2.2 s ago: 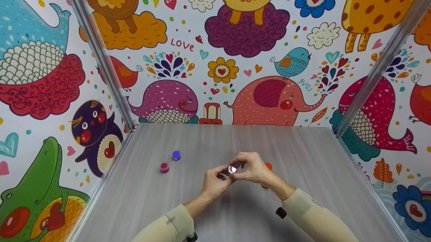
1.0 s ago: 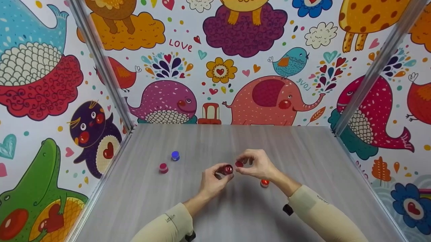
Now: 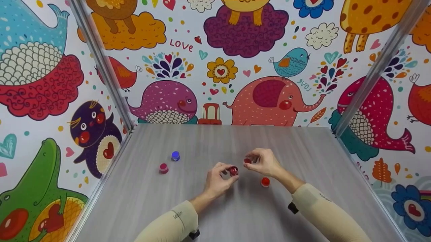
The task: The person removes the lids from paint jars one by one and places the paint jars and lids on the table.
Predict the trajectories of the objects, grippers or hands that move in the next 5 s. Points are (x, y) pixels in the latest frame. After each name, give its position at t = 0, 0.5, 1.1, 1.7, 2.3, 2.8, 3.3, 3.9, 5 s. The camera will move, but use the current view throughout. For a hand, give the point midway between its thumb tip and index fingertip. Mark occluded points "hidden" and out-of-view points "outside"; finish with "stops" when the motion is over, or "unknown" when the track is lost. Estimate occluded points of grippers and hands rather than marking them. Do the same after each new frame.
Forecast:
dark red paint jar: (233, 171) (235, 174) (237, 179) (237, 177) (239, 178) (240, 180) stops
left hand: (237, 176) (238, 178) (239, 183) (240, 181) (241, 183) (242, 185) (242, 185) (242, 185) (232, 183)

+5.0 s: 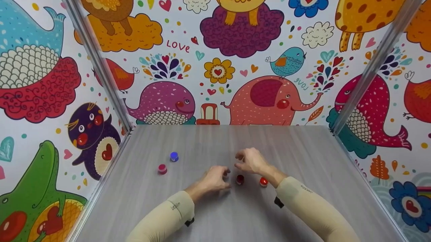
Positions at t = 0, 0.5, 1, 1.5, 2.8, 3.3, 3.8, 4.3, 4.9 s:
left hand: (230, 183) (225, 180) (217, 175) (206, 175) (179, 166) (172, 166) (168, 168) (165, 170) (163, 173)
right hand: (235, 165) (229, 165) (225, 167) (220, 169) (213, 173) (207, 174) (205, 174) stops

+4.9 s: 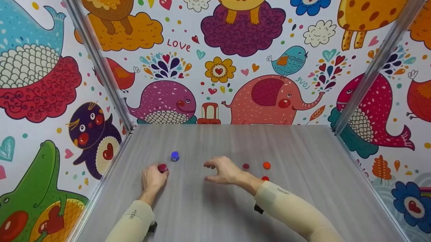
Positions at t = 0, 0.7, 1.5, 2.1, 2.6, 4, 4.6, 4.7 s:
magenta paint jar: (163, 170) (164, 169) (177, 167) (185, 165) (192, 166) (208, 167) (215, 167) (215, 167)
magenta jar lid: (162, 167) (165, 167) (178, 164) (186, 162) (193, 162) (209, 164) (216, 163) (217, 163)
left hand: (164, 173) (167, 172) (180, 169) (188, 168) (196, 168) (210, 170) (217, 170) (218, 171)
right hand: (204, 175) (200, 175) (199, 171) (198, 166) (197, 165) (207, 169) (213, 168) (214, 168)

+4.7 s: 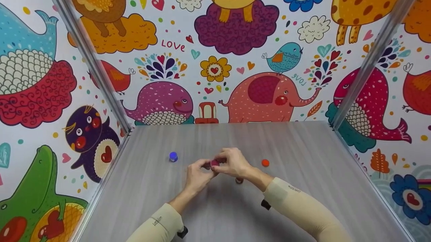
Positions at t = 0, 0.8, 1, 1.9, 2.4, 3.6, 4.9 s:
magenta paint jar: (213, 166) (218, 168) stops
magenta jar lid: (215, 163) (219, 165) (220, 165) (220, 163) (222, 164) stops
left hand: (216, 170) (222, 172) (223, 172) (223, 169) (224, 170) stops
right hand: (212, 168) (216, 170) (218, 170) (218, 166) (220, 168) (222, 173) (220, 170)

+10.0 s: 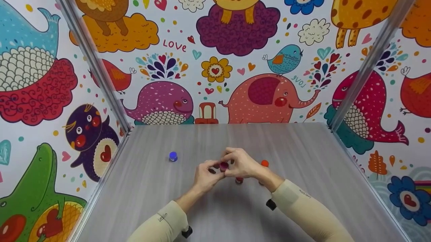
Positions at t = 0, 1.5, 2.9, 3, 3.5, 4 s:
magenta jar lid: (224, 165) (223, 163) (227, 154) stops
right hand: (221, 170) (220, 168) (225, 158) (225, 158) (223, 156) (224, 160)

